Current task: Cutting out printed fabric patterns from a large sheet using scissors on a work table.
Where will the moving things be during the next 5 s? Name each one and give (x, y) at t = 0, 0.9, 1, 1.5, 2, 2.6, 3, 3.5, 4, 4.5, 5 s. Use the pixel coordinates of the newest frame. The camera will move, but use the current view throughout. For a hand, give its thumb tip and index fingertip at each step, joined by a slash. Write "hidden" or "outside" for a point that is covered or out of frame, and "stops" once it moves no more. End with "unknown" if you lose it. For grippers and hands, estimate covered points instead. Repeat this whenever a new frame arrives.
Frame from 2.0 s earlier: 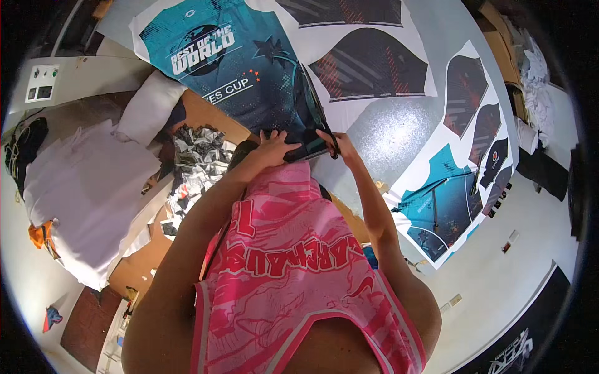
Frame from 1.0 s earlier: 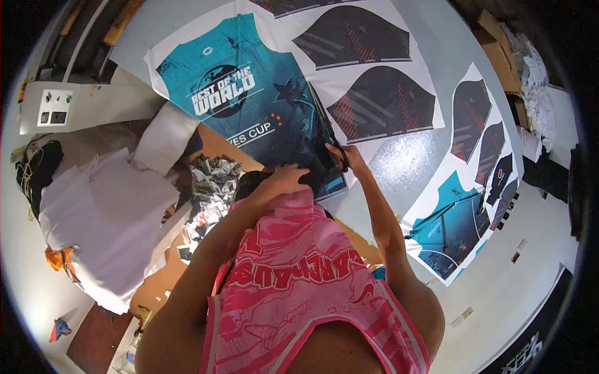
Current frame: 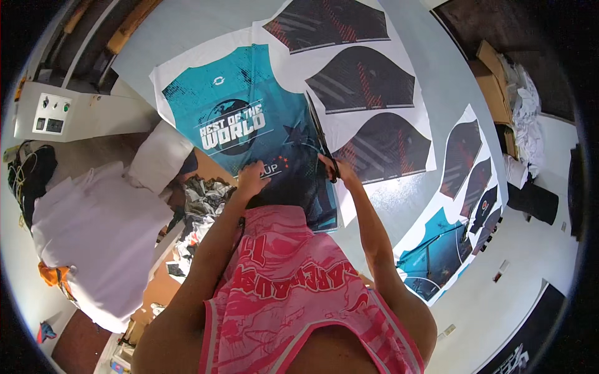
large black scissors: (325, 147) (317, 112) (316, 108) (307, 88) (300, 70) (288, 56) (282, 50) (318, 118) (369, 190) (354, 194) (391, 225)
teal printed jersey panel: (255, 138) (250, 135) (251, 134) (249, 133) (247, 132) (245, 133) (245, 130) (244, 125) (202, 168) hidden hidden
left hand: (269, 180)/(261, 171) (271, 180)/(262, 172) (270, 182)/(263, 174) (269, 182)/(262, 175) (271, 182)/(264, 175) (271, 182)/(263, 177) (271, 183)/(265, 176) (267, 164)/(250, 150) (194, 239)/(189, 234) (227, 201)/(221, 195) (247, 145)/(241, 135)
right hand: (319, 158)/(330, 170) (314, 123)/(326, 137) (313, 116)/(325, 131) (308, 99)/(321, 111) (302, 82)/(316, 91) (286, 66)/(301, 75) (277, 59)/(294, 69) (310, 140)/(322, 149) (353, 200)/(350, 208) (347, 214)/(355, 207) (374, 234)/(380, 234)

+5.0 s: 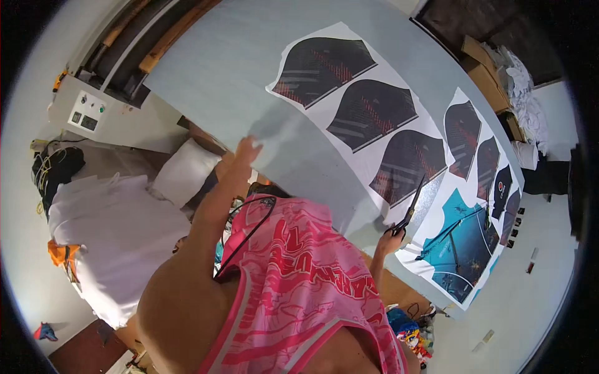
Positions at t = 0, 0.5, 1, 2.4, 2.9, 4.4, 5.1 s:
large black scissors: (408, 215) (346, 253) (337, 250) (336, 229) (354, 227) (360, 208) (363, 203)
fabric sheet with three dark sleeve prints: (372, 112) (375, 117) (373, 116) (326, 108) (325, 109) (312, 100) (312, 100)
left hand: (262, 146)/(256, 139) (272, 91)/(273, 92) (270, 93)/(269, 90) (219, 153)/(215, 134) (222, 147)/(216, 132) (239, 157)/(234, 142) (236, 157)/(230, 145)
right hand: (392, 227)/(398, 227) (324, 263)/(325, 263) (317, 261)/(316, 264) (327, 238)/(316, 243) (345, 229)/(338, 239) (351, 212)/(344, 223) (354, 204)/(349, 218)

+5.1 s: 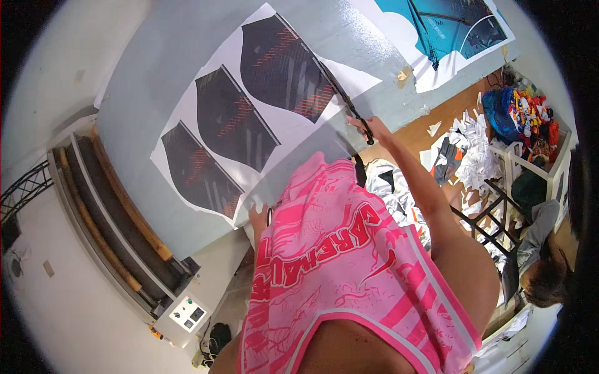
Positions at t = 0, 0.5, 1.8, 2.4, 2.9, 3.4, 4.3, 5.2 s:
large black scissors: (352, 108) (344, 101) (332, 93) (382, 184) (358, 163) (316, 165) (321, 161) (320, 154)
left hand: (267, 203)/(255, 203) (268, 205)/(256, 203) (261, 202)/(256, 202) (259, 199)/(248, 198) (250, 198)/(232, 197) (257, 206)/(231, 207) (264, 200)/(235, 202) (269, 199)/(238, 201)
right hand: (349, 118)/(362, 129) (341, 110)/(355, 122) (329, 107)/(339, 120) (388, 175)/(377, 188) (360, 189)/(367, 197) (322, 186)/(327, 193) (328, 178)/(331, 188) (330, 174)/(332, 182)

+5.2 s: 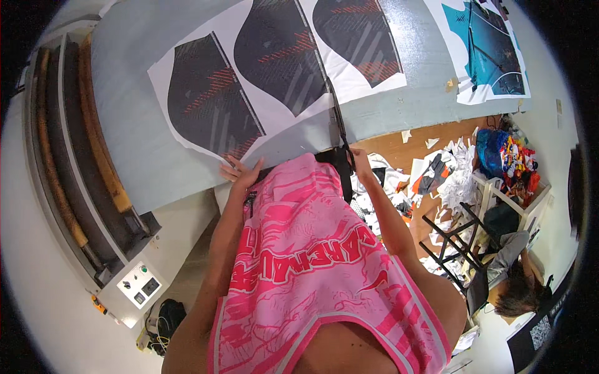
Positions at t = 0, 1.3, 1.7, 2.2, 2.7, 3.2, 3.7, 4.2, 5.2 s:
large black scissors: (341, 126) (342, 100) (338, 91) (334, 79) (327, 66) (323, 53) (315, 37) (310, 22) (329, 162)
right hand: (345, 150)/(345, 159) (340, 119)/(339, 125) (334, 106)/(342, 117) (329, 92)/(336, 104) (323, 80)/(325, 89) (320, 68)/(317, 75) (312, 51)/(311, 59) (310, 34)/(303, 38) (344, 193)/(353, 201)

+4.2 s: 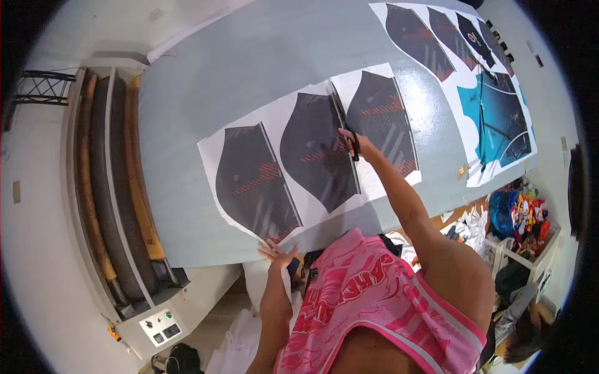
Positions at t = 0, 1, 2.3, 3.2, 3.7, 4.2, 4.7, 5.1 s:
large black scissors: (345, 122) (354, 244) (321, 244) (320, 247) (319, 242) (314, 235) (309, 228) (309, 222)
left hand: (300, 249)/(267, 241) (282, 250)/(264, 235) (267, 234)/(253, 217) stops
right hand: (345, 133)/(339, 136) (365, 270)/(371, 276) (323, 260)/(326, 270) (318, 263)/(324, 272) (319, 257)/(325, 268) (313, 251)/(320, 262) (308, 243)/(315, 254) (308, 236)/(314, 247)

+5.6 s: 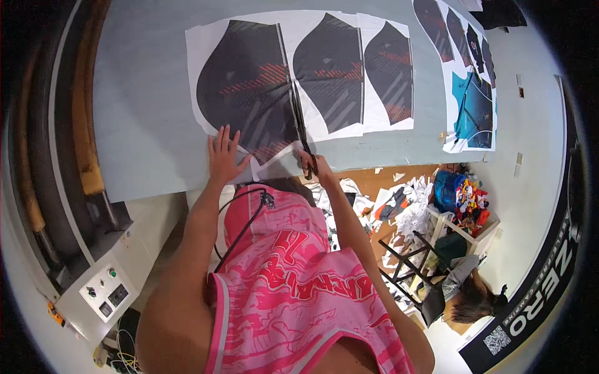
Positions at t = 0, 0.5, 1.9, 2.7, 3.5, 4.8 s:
large black scissors: (302, 134) (300, 125) (301, 120) (299, 101) (294, 78) (292, 41)
right hand: (300, 150)/(305, 166) (297, 138)/(300, 153) (297, 133)/(297, 147) (294, 114)/(303, 129) (292, 89)/(291, 104) (289, 52)/(296, 64)

